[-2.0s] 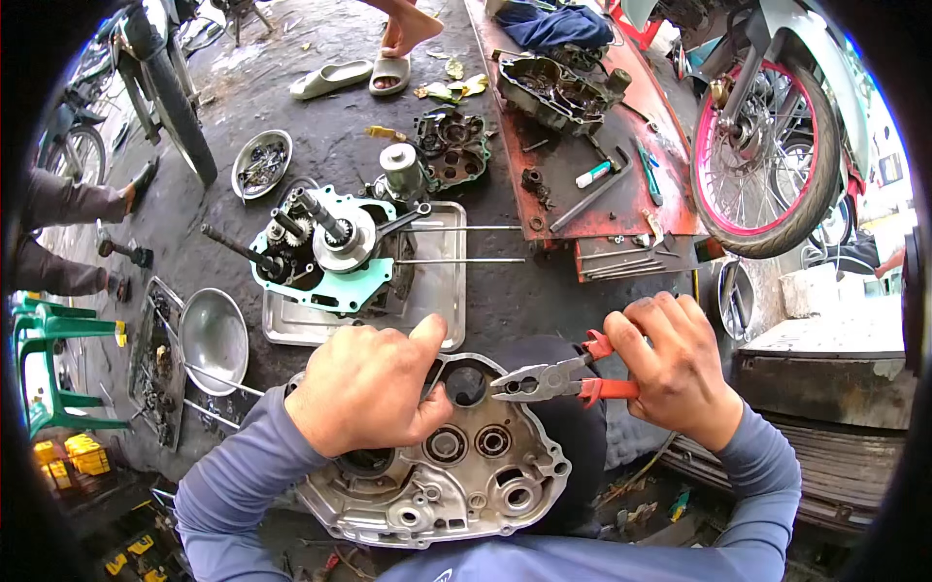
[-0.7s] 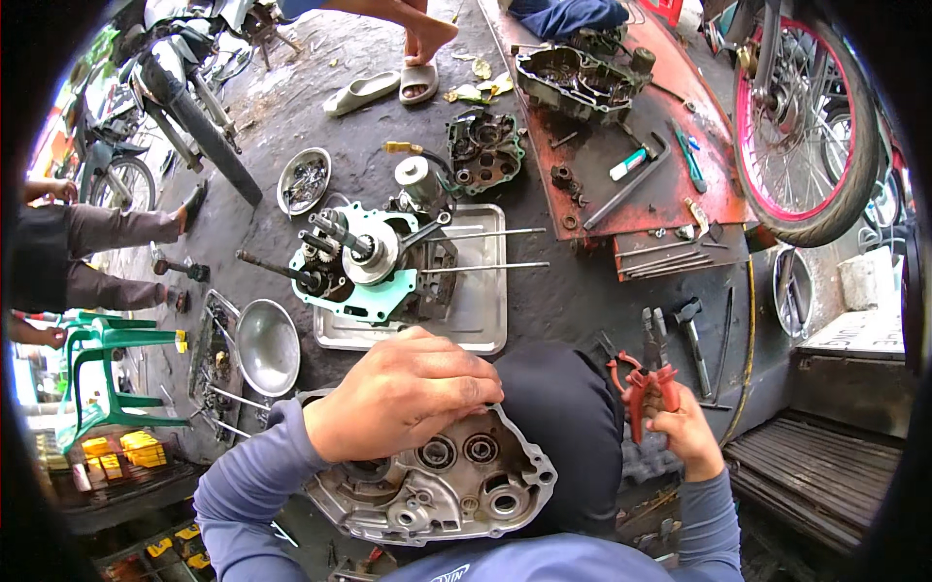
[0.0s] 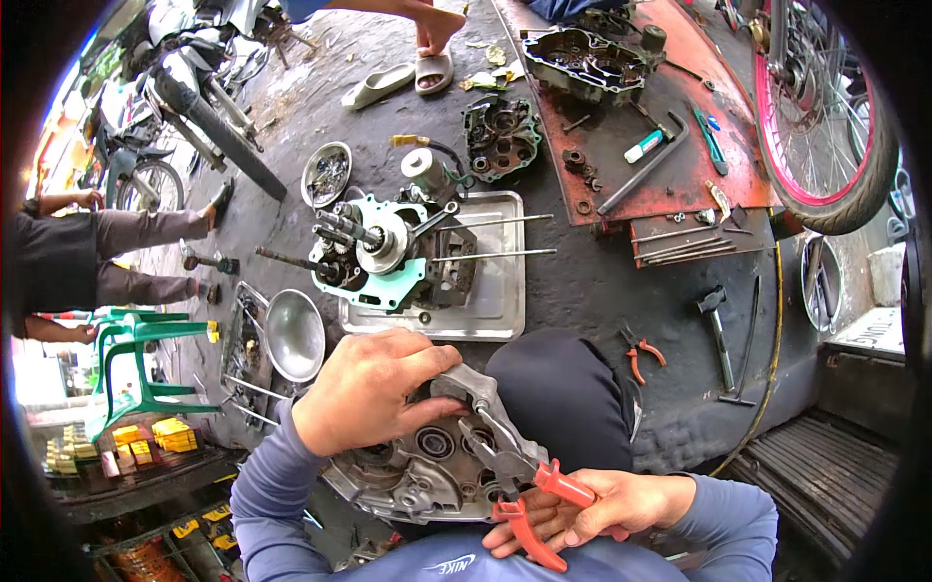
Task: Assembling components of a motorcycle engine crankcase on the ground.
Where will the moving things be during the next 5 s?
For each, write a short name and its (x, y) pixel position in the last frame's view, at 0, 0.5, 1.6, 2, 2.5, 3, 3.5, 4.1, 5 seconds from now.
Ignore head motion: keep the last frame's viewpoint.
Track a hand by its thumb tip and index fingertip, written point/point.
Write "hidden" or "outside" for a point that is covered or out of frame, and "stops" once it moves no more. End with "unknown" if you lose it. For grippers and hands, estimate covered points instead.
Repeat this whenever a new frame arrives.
silver crankcase half with bearings: (430, 454) (431, 461) (431, 440) (351, 461) (282, 521) (255, 419) (344, 454) (371, 446) (371, 446)
red-handled combination pliers: (527, 483) (532, 482) (710, 366) hidden hidden hidden hidden hidden hidden
small orange-handled needle-nose pliers: (639, 352) (639, 352) (639, 352) hidden hidden hidden (460, 104) (335, 173) hidden
left hand: (449, 409)/(456, 358) (454, 414)/(457, 366) (448, 392)/(425, 348) (269, 418)/(286, 383) (172, 448)/(215, 462) (218, 365)/(228, 365) (320, 393)/(331, 374) (292, 253)/(303, 259) (364, 222)/(366, 212)
right hand: (577, 541)/(496, 514) (570, 550)/(510, 524) (702, 394)/(710, 378) (711, 359)/(686, 338) (673, 333)/(669, 330) (688, 363)/(685, 361) (554, 79)/(537, 53) (338, 169)/(341, 148) (346, 185)/(353, 172)

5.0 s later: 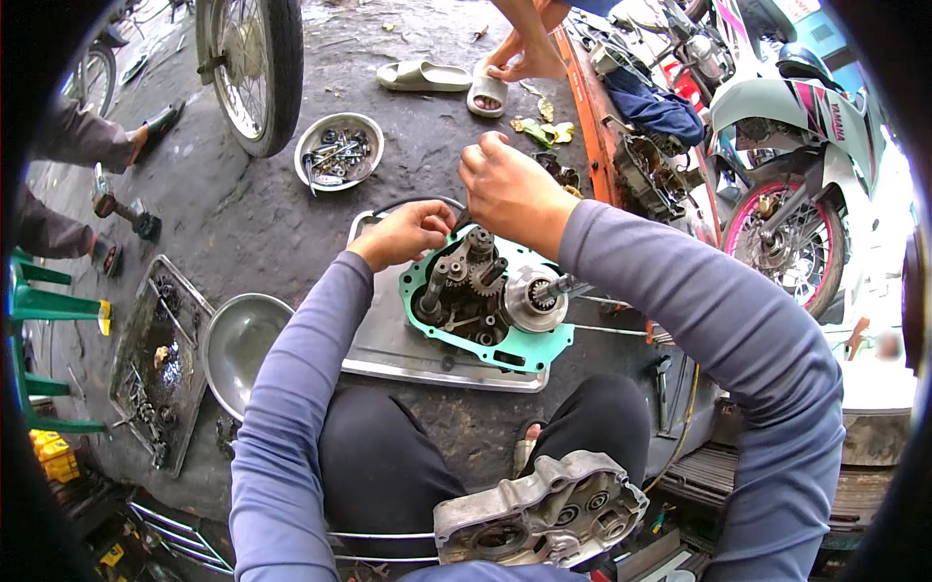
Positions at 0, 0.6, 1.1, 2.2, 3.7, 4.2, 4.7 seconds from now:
silver crankcase half with bearings: (539, 512) (539, 512) (539, 512) (539, 512) (776, 473) (840, 214) (684, 109)
small orange-handled needle-nose pliers: hidden hidden (593, 118) (677, 367) hidden hidden hidden
left hand: (446, 244)/(452, 233) (454, 248)/(463, 235) (450, 244)/(453, 225) (133, 392)/(130, 377) (603, 342)/(631, 332) (694, 227)/(766, 277) (514, 22)/(607, 116)
right hand: (486, 202)/(495, 189) (478, 203)/(485, 191) (621, 111)/(620, 91) (668, 373)/(671, 366) unknown

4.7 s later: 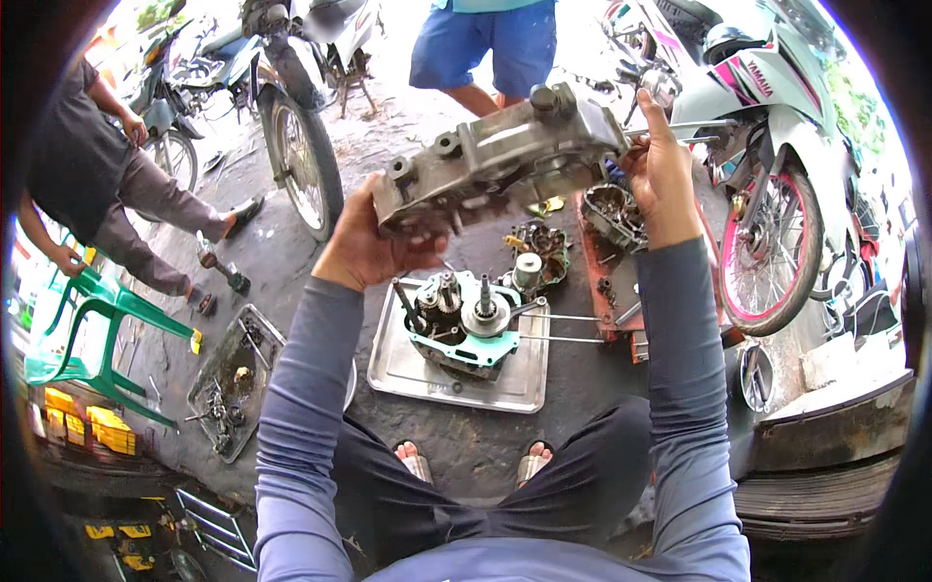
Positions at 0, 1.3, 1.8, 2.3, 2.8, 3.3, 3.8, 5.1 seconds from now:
silver crankcase half with bearings: (498, 160) (464, 282) (465, 291) (468, 316) (469, 332) stops
left hand: (375, 169)/(437, 188) (403, 253)/(421, 236) (400, 253)/(417, 239) (401, 270)/(415, 257) (404, 280)/(418, 272) (403, 286)/(418, 275) (403, 292)/(416, 281) (411, 291)/(422, 282)
right hand: (638, 96)/(629, 113) (604, 265)/(592, 268) (599, 271)/(587, 272) (593, 284)/(582, 284) (588, 300)/(577, 300) (588, 306)/(575, 306) (587, 304)/(573, 304) (592, 311)/(577, 314)

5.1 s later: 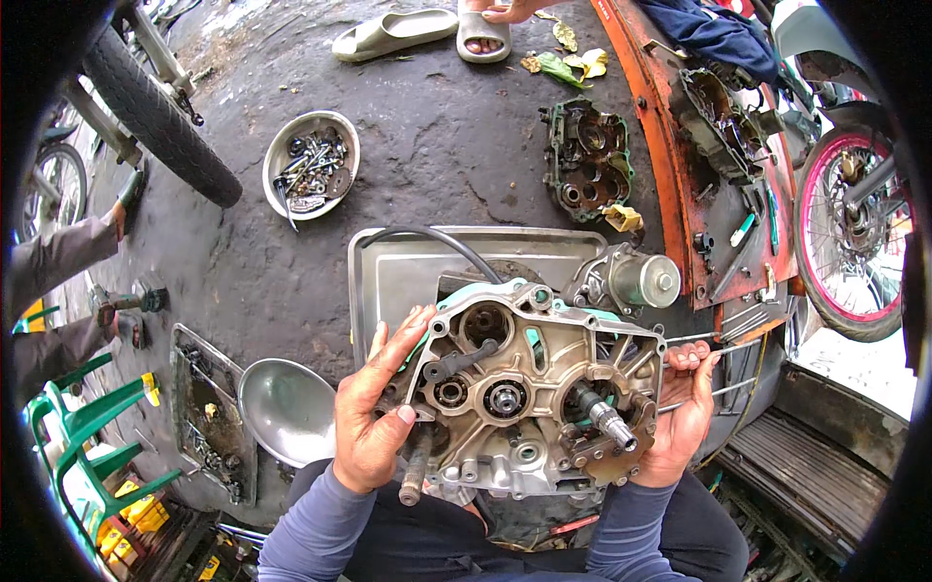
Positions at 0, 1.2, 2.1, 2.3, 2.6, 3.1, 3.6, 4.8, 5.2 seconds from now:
silver crankcase half with bearings: (527, 396) (528, 386) (522, 391) (517, 387) (526, 387) (525, 394) (515, 387) (536, 379) (538, 373)
left hand: (416, 410)/(422, 322) (461, 402)/(466, 291) (443, 351)/(459, 278) (452, 371)/(496, 288) (459, 377)/(507, 294) (456, 380)/(506, 299) (464, 385)/(493, 272) (462, 402)/(471, 292) (466, 395)/(473, 289)
right hand: (722, 353)/(702, 356) (702, 355)/(680, 356) (695, 352)/(672, 350) (705, 350)/(681, 352) (712, 355)/(687, 354) (657, 430)/(697, 400) (562, 460)/(666, 380) (580, 443)/(678, 389) (577, 444)/(674, 387)

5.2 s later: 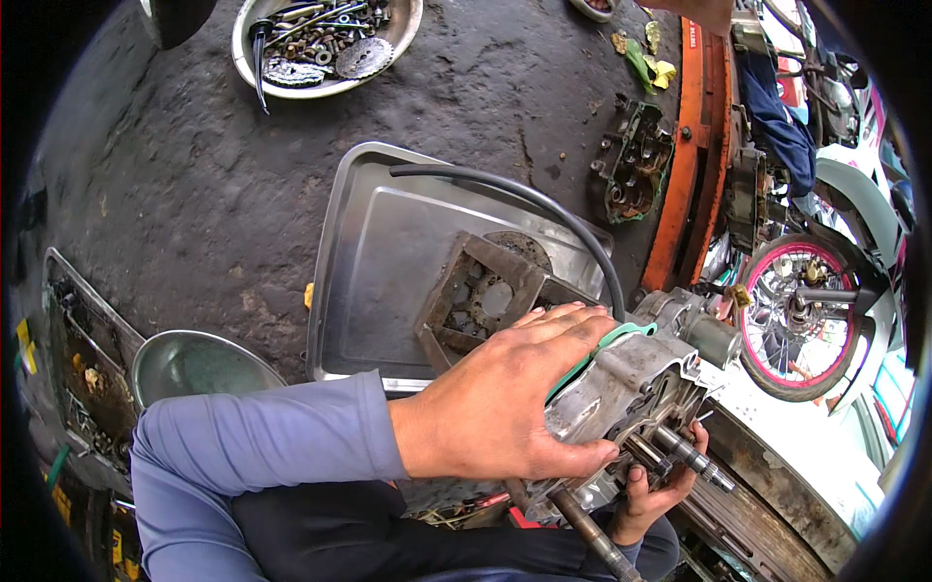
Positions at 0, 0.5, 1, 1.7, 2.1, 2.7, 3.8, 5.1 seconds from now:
silver crankcase half with bearings: (626, 410) (627, 410) (627, 412) (620, 414) (609, 420) (619, 430) (647, 433) (619, 421)
left hand: (597, 450)/(613, 320) (598, 451)/(608, 318) (597, 455)/(611, 323) (586, 460)/(607, 332) (570, 434)/(592, 321) (577, 435)/(569, 305) (579, 436)/(544, 306) (566, 435)/(535, 303)
right hand: (634, 470)/(698, 424) (631, 466)/(699, 415) (629, 469)/(702, 417) (751, 379)/(724, 314) (653, 465)/(698, 387) (654, 460)/(687, 382) (689, 469)/(698, 464) (661, 437)/(674, 384)

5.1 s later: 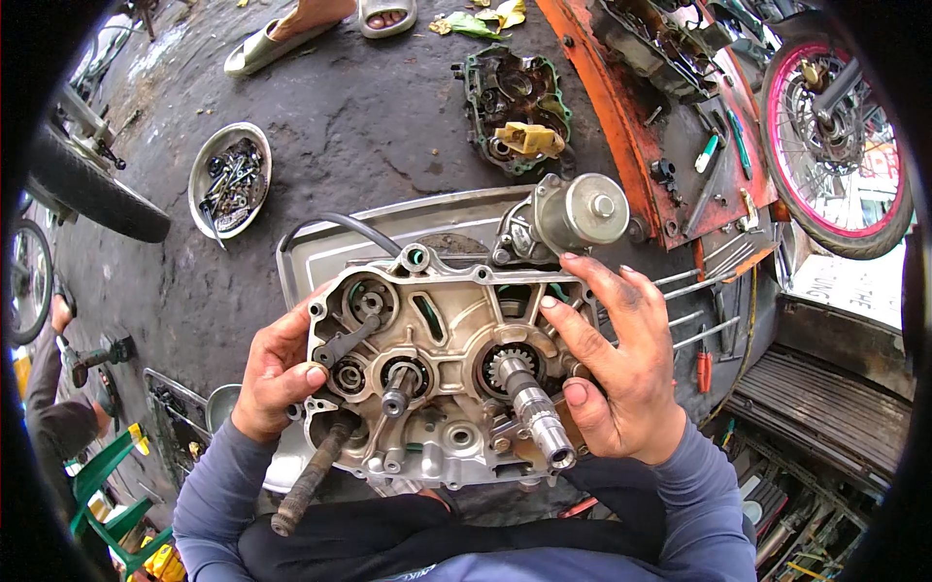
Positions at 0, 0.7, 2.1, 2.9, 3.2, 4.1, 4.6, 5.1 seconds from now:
silver crankcase half with bearings: (451, 371) (447, 373) (431, 377) (448, 363) (449, 370) (446, 362) (454, 359) (440, 364)
crankcase half with gears, shafts and green gasket: (466, 317) (466, 317) (452, 319) (454, 312) (450, 310) (456, 300) (466, 298) (457, 305)
left hand: (324, 378)/(348, 288) (330, 379)/(357, 282) (299, 369)/(321, 305) (294, 350)/(316, 292) (306, 352)/(334, 288) (324, 355)/(348, 289) (329, 355)/(351, 289) (335, 360)/(351, 281)
right hand: (564, 385)/(552, 304) (574, 382)/(554, 302) (650, 414)/(597, 380) (577, 408)/(540, 366) (584, 407)/(541, 361) (555, 461)/(533, 383) (564, 451)/(534, 388) (592, 462)/(586, 422)

